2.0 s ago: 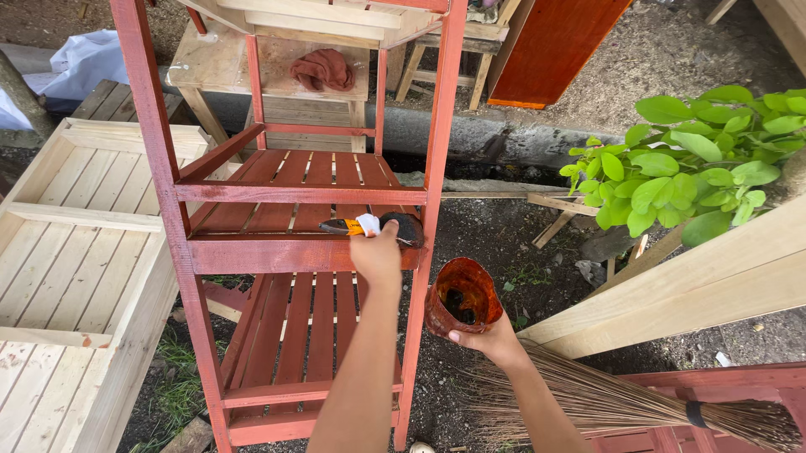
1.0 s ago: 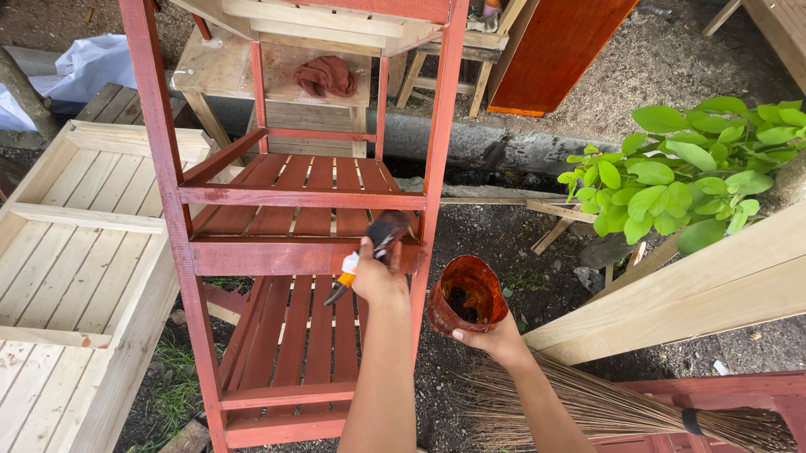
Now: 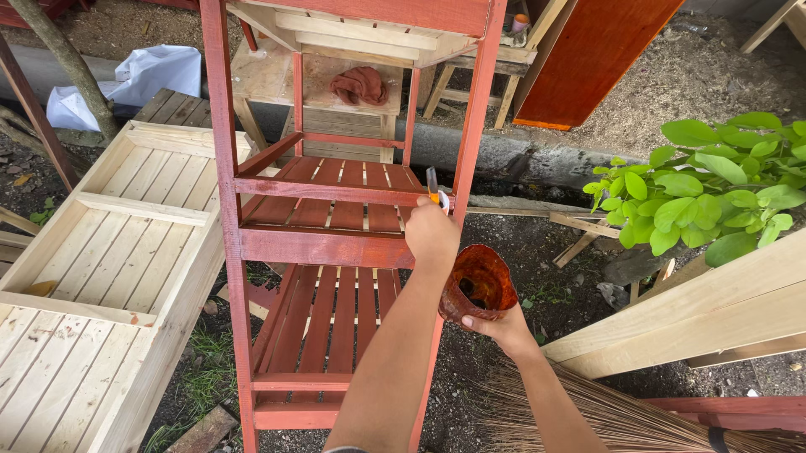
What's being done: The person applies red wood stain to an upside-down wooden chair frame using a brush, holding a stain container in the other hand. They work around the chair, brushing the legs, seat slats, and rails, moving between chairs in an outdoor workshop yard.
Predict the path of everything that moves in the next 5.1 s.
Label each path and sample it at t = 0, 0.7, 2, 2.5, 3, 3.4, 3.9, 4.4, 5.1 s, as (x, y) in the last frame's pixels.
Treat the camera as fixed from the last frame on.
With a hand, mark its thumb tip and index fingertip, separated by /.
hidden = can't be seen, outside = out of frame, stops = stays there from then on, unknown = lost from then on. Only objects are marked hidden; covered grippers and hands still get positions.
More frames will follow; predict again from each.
paintbrush with orange and black handle: (438, 199) (266, 194) (444, 281) (320, 278) (239, 280) (377, 279) (446, 308) (402, 298) (406, 290)
red-stained plastic container: (479, 286) (447, 283) (517, 363) (456, 355) (444, 376) (473, 390) (493, 410) (478, 417) (497, 420)
left hand: (447, 218)/(428, 212) (281, 209)/(255, 197) (451, 286)/(448, 269) (327, 280)/(324, 265) (250, 277)/(240, 261) (385, 292)/(386, 270) (457, 314)/(455, 299) (402, 283)/(407, 283) (403, 275)/(409, 277)
right hand: (467, 319)/(477, 276) (435, 315)/(444, 275) (503, 392)/(518, 355) (439, 386)/(458, 346) (423, 408)/(446, 363) (449, 419)/(475, 380) (469, 440)/(497, 401) (456, 444)/(481, 409) (474, 451)/(499, 412)

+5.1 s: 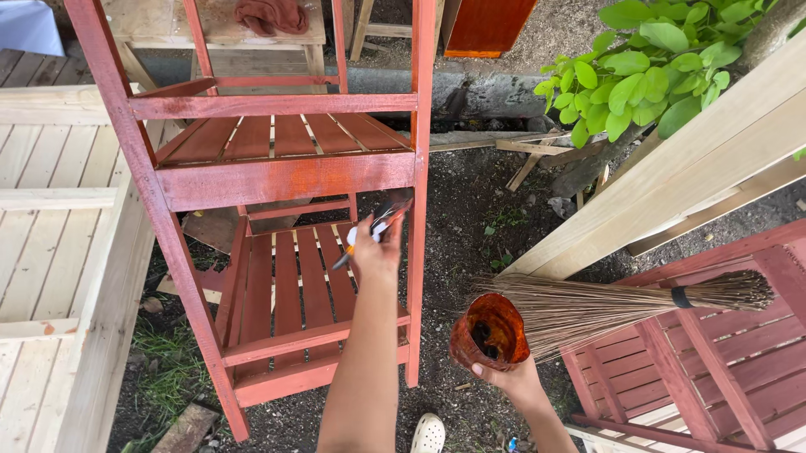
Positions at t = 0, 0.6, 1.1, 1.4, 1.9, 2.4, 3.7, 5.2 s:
paintbrush with orange and black handle: (374, 229) (391, 231) (378, 228) (371, 247) (373, 307) (370, 242) (375, 285) (378, 309)
red-stained plastic container: (490, 333) (494, 319) (500, 325) (485, 336) (456, 340) (463, 349) (459, 356) (471, 356)
left hand: (367, 213)/(374, 215) (384, 215)/(395, 210) (378, 212)/(380, 214) (375, 234)/(376, 238) (383, 298)/(380, 301) (383, 233)/(380, 235) (390, 287)/(385, 285) (388, 297)/(381, 302)
right hand: (474, 367)/(489, 327) (480, 356)/(493, 313) (484, 359)/(496, 320) (470, 370)/(484, 326) (438, 376)/(454, 336) (444, 380)/(466, 337) (443, 385)/(461, 346) (452, 384)/(474, 343)

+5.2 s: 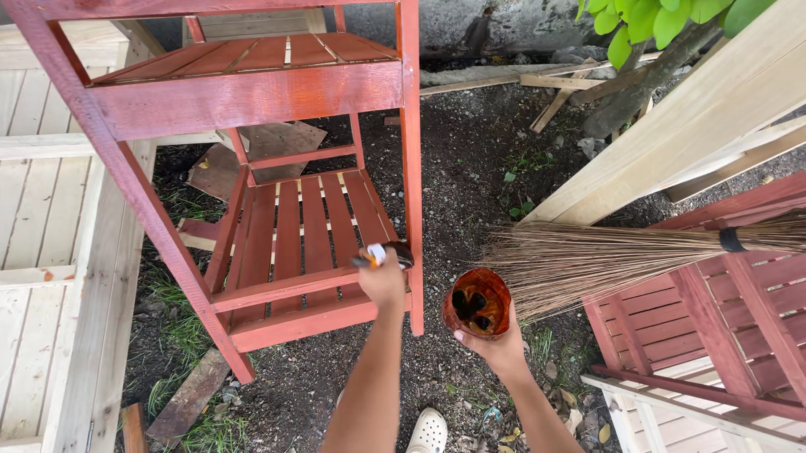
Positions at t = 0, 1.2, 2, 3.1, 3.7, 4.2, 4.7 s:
paintbrush with orange and black handle: (380, 257) (376, 238) (363, 171) (374, 229) (376, 268) (387, 266) (384, 264)
red-stained plastic container: (479, 305) (473, 317) (472, 295) (461, 307) (421, 318) (437, 321) (442, 315)
left hand: (391, 244)/(384, 250) (385, 234)/(378, 236) (380, 161)/(371, 159) (384, 238)/(374, 226) (384, 268)/(395, 263) (392, 266)/(404, 257) (389, 268)/(397, 261)
right hand: (458, 334)/(483, 291) (454, 347)/(480, 305) (449, 325)/(477, 285) (439, 339)/(464, 297) (406, 352)/(425, 301) (419, 354)/(443, 305) (424, 346)/(449, 296)

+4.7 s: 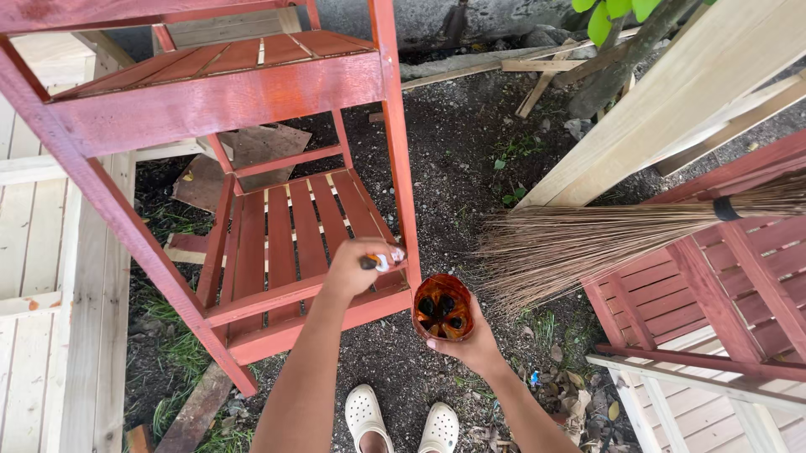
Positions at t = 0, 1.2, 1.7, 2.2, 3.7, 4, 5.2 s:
paintbrush with orange and black handle: (380, 262) (272, 270) (365, 250) (234, 291) (239, 300) (297, 290) (252, 284)
red-stained plastic container: (443, 308) (408, 306) (426, 306) (418, 303) (381, 279) (361, 268) (353, 218)
left hand: (385, 266)/(393, 258) (267, 279)/(269, 264) (380, 262)/(369, 247) (243, 299)/(228, 283) (239, 302)/(242, 297) (299, 301)/(298, 290) (251, 277)/(246, 282)
right hand: (428, 342)/(449, 289) (399, 346)/(413, 289) (414, 343)/(429, 289) (409, 342)/(421, 285) (371, 318)/(386, 261) (354, 304)/(366, 250) (361, 248)/(345, 202)

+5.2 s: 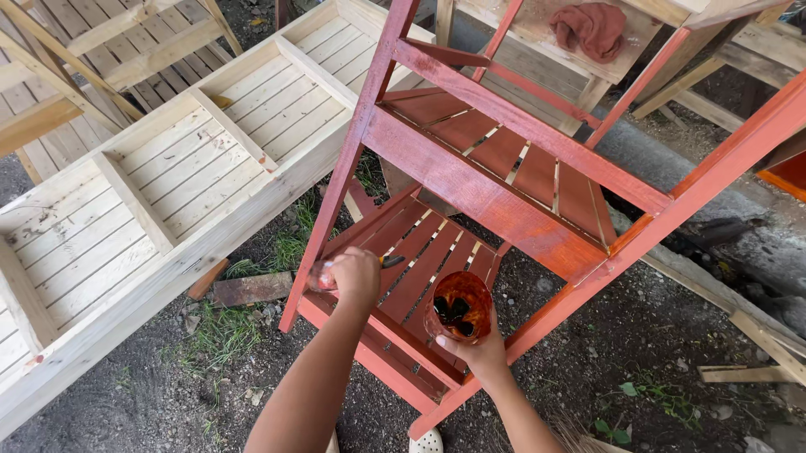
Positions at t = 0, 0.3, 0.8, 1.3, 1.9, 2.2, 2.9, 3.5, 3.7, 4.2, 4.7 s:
paintbrush with orange and black handle: (358, 268) (378, 285) (354, 272) (378, 224) (371, 217) (375, 224) (373, 204) (352, 248) (348, 263) (363, 240) (361, 266)
red-stained plastic container: (460, 308) (462, 299) (458, 293) (459, 293) (471, 294) (472, 299) (459, 292) (454, 301) (454, 309) (458, 315) (450, 322)
left hand: (362, 264)/(357, 263) (378, 288)/(375, 281) (353, 272)/(353, 266) (382, 234)/(390, 216) (381, 223)/(377, 217) (386, 237)/(383, 231) (381, 219)/(381, 206) (360, 249)/(357, 247) (353, 262)/(351, 262) (371, 246)/(371, 240) (365, 260)/(364, 261)
right hand: (440, 336)/(468, 290) (440, 324)/(469, 286) (438, 319)/(469, 279) (438, 319)/(468, 278) (449, 321)/(480, 279) (453, 327)/(481, 282) (438, 321)/(468, 277) (433, 331)/(462, 286) (434, 338)/(461, 292) (438, 343)/(466, 298) (431, 349)/(459, 304)

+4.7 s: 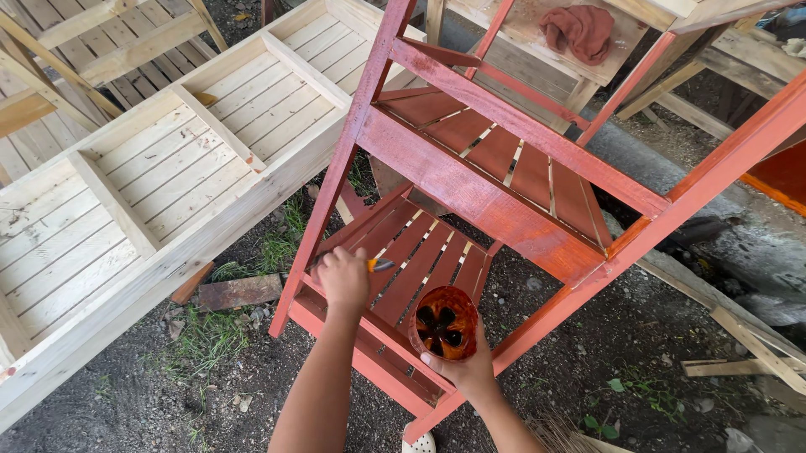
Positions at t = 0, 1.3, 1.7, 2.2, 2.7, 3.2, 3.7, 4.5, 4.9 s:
paintbrush with orange and black handle: (353, 268) (355, 246) (367, 209) (334, 244) (420, 326) outside outside (354, 429) (378, 384)
red-stained plastic container: (445, 325) (454, 331) (433, 354) (412, 410) (430, 444) (462, 448) (470, 450) (432, 451) (423, 451)
left hand: (357, 262)/(355, 263) (361, 248)/(359, 243) (370, 217)/(378, 208) (333, 250)/(334, 239) (431, 343)/(423, 329) outside/(454, 451) outside (355, 434)/(366, 414) (375, 379)/(384, 377)
right hand: (426, 353)/(453, 306) (431, 360)/(463, 314) (401, 378)/(447, 339) (378, 426)/(426, 401) outside/(445, 435) outside/(484, 429) outside/(489, 446) outside/(445, 441) (386, 449)/(436, 449)

